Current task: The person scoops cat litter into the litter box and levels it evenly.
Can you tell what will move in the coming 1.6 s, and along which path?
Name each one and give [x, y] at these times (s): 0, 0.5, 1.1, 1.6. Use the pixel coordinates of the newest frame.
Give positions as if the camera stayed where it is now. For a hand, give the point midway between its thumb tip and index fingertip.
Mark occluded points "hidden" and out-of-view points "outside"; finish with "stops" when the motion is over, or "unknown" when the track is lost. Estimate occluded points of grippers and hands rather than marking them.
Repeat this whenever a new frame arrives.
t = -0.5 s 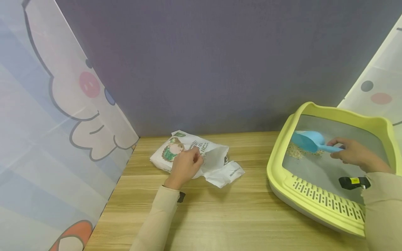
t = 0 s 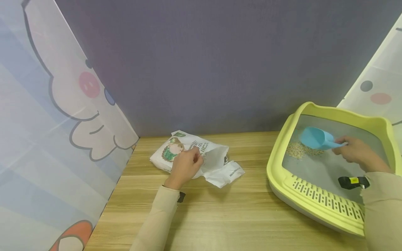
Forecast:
blue plastic scoop: [317, 139] [324, 136] [335, 123] [302, 114]

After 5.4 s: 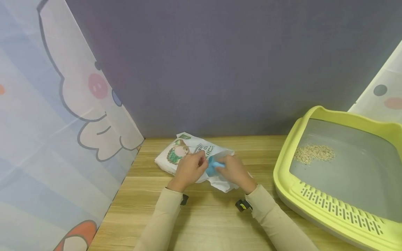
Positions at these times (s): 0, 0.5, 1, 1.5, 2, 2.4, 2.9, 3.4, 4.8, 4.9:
blue plastic scoop: [212, 166] [211, 165] [211, 165] [212, 165] [213, 165] [213, 165] [213, 165] [216, 165] [227, 165] [228, 165]
right hand: [214, 167] [215, 170] [216, 170] [220, 172] [222, 171] [223, 174] [222, 176] [230, 175] [247, 168] [249, 168]

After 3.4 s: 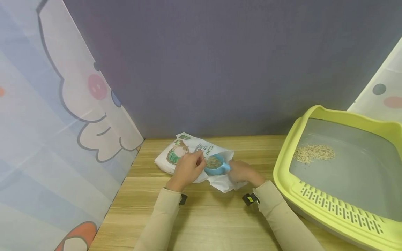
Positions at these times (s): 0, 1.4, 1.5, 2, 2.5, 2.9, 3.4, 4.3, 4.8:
blue plastic scoop: [215, 165] [226, 165] [228, 165] [237, 160] [243, 157] [246, 151] [247, 144] [250, 137] [255, 132]
right hand: [230, 175] [247, 168] [248, 168] [259, 164] [268, 162] [268, 159] [273, 153] [272, 148] [274, 145]

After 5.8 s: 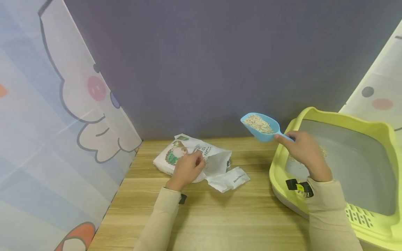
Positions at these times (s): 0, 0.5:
blue plastic scoop: [263, 127] [275, 121]
right hand: [285, 142] [298, 135]

